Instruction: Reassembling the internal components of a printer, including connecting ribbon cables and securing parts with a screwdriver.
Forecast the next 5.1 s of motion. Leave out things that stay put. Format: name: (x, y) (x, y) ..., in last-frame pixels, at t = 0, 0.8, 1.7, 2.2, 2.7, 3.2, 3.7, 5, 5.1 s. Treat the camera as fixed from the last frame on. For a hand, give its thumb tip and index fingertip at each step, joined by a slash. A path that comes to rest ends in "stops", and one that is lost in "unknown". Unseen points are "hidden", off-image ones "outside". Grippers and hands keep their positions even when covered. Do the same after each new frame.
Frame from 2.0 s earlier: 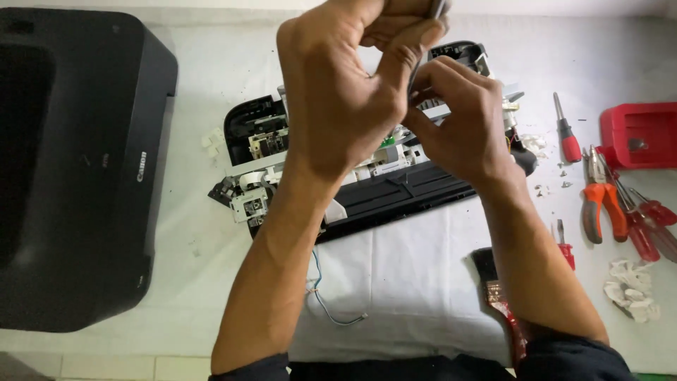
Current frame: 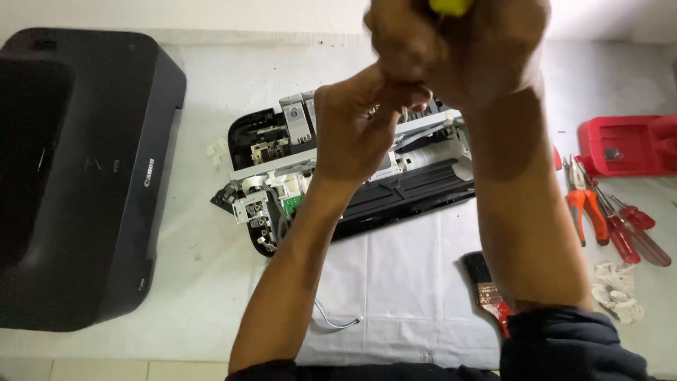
long yellow-handled screwdriver: (436, 42) (408, 34) (411, 44) (425, 49) (430, 41) (436, 51) (562, 39) (548, 262) (547, 261)
white ribbon cable: hidden hidden hidden hidden hidden hidden (394, 103) (377, 99) (374, 99)
left hand: (417, 82)/(424, 91) (412, 89)/(403, 87) (408, 105)/(399, 99) (403, 99)/(409, 94) (418, 112)/(410, 91) (415, 107)/(409, 103) (386, 144)/(387, 104) (348, 150)/(345, 164) (350, 154)/(347, 162)
right hand: outside/(419, 31) (404, 47)/(379, 36) (398, 71)/(390, 51) (403, 81)/(422, 79) (406, 72)/(420, 71) (408, 94)/(416, 91) (535, 24)/(558, 22) (532, 259)/(536, 241) (530, 259)/(534, 240)

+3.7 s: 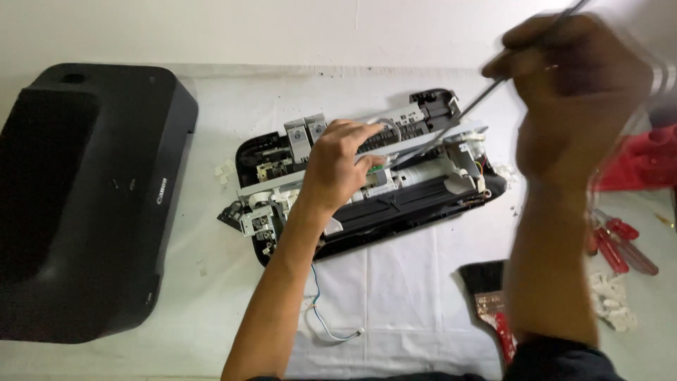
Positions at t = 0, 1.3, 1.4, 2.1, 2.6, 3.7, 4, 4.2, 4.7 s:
long yellow-handled screwdriver: (513, 66) (541, 271) stops
white ribbon cable: (387, 123) (371, 120) (369, 120) stops
left hand: (382, 160)/(380, 124) (347, 166)/(344, 179) (348, 170)/(346, 177) (351, 164)/(348, 169) (352, 168)/(351, 169) (333, 175)/(330, 166) (334, 167)/(331, 169) (331, 168)/(329, 173) (335, 170)/(323, 180)
right hand: (498, 54)/(516, 52) (526, 269)/(529, 251) (524, 268)/(527, 250) (475, 199)/(475, 190) (389, 162)/(389, 163) (360, 167)/(357, 166) (355, 169)/(356, 169) (351, 170)/(358, 171) (355, 175)/(361, 173)

